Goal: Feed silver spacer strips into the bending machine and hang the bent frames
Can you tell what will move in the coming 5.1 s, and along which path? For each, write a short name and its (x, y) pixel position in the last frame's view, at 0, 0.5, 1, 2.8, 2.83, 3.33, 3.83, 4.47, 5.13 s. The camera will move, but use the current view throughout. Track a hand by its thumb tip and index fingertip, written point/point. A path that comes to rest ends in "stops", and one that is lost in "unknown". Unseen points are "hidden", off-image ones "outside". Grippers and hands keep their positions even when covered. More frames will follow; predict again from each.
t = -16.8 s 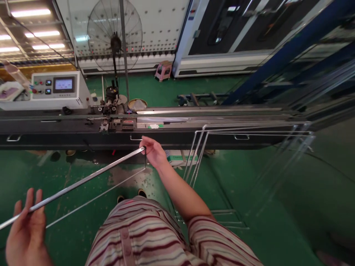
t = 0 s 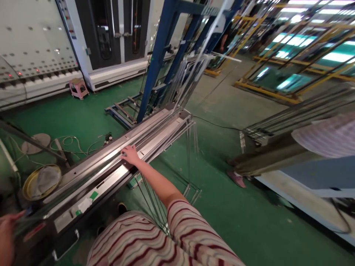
large silver spacer frame: (125, 154) (116, 159) (91, 180) (65, 196) (62, 199) (10, 248) outside outside (75, 190)
right hand: (119, 156)/(122, 154) (138, 142)/(145, 137) (120, 159)/(130, 152) (74, 176)/(74, 181) (71, 179)/(71, 184) (9, 233)/(13, 236) outside outside unknown

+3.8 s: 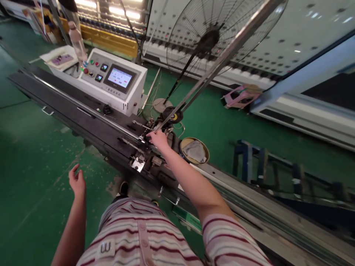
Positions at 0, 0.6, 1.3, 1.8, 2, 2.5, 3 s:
large silver spacer frame: (145, 140) (179, 130) outside (298, 223) (258, 201) (208, 170) (179, 152)
left hand: (81, 169)/(78, 165) (119, 129)/(106, 122) (242, 171)/(220, 148) (257, 179)/(257, 159) (228, 167)/(230, 147) (165, 132)/(165, 115) (120, 107)/(116, 93)
right hand: (149, 133)/(146, 135) (168, 131)/(162, 133) unknown

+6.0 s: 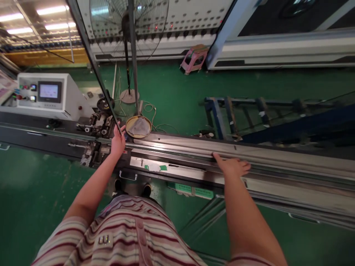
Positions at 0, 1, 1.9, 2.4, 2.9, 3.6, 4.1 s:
large silver spacer frame: (172, 149) (105, 140) (142, 144) (112, 144) (114, 138) (119, 127) (206, 154)
left hand: (126, 135)/(118, 123) (49, 125)/(40, 118) unknown
right hand: (215, 154)/(240, 159) (132, 147)/(144, 145) (160, 136)/(158, 140) (115, 137)/(114, 140) unknown

